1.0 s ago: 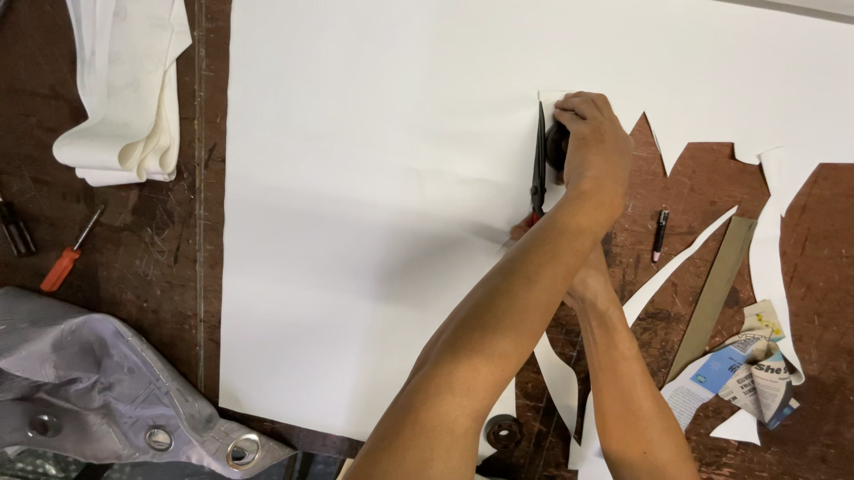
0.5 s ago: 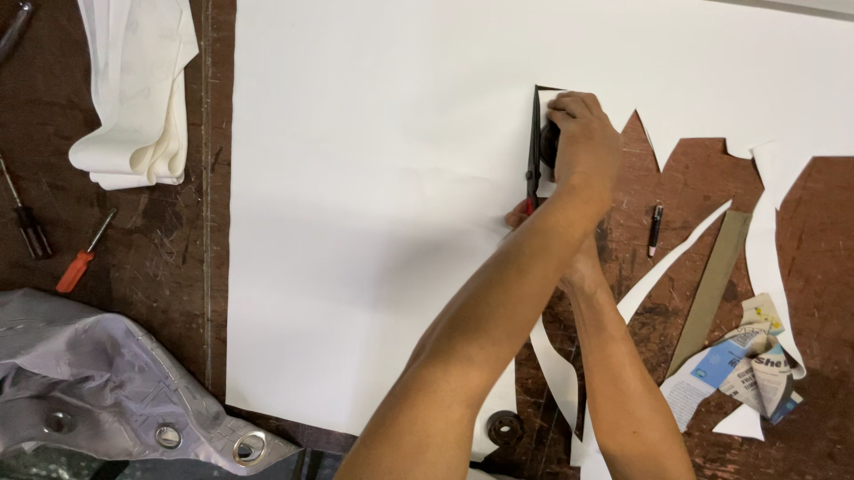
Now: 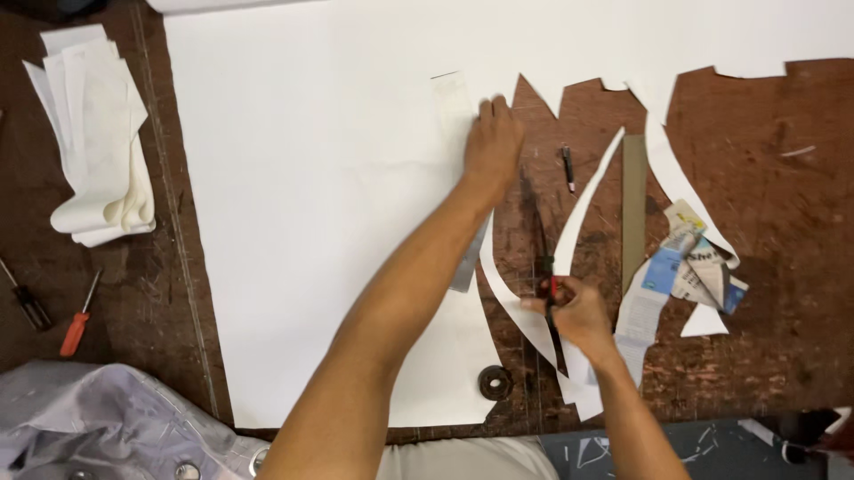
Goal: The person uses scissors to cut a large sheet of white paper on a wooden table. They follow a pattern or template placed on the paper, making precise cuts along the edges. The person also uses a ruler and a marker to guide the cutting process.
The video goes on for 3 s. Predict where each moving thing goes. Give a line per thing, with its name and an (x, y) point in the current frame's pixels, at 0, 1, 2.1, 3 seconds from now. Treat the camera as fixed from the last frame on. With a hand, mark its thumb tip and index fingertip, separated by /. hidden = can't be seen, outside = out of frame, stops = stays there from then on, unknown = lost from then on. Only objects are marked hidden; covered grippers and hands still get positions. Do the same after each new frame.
red-handled scissors: (544, 260) (601, 261) (596, 241) (583, 253)
dark metal bearing weight: (483, 152) (532, 204) stops
black marker pen: (567, 169) (567, 169) (567, 169) (550, 167)
short metal ruler: (468, 256) (496, 215) (499, 222) (499, 222)
long white pattern piece: (455, 147) (455, 147) (533, 359) (379, 236)
curved white paper scrap: (516, 312) (542, 278) (547, 293) (547, 293)
left hand: (498, 165)/(501, 129) (503, 251)/(484, 228) (510, 387)/(509, 372) (419, 354)/(398, 348)
right hand: (524, 302)/(545, 291) (561, 317)/(571, 315) (577, 282)/(584, 265) (564, 182)/(563, 166)

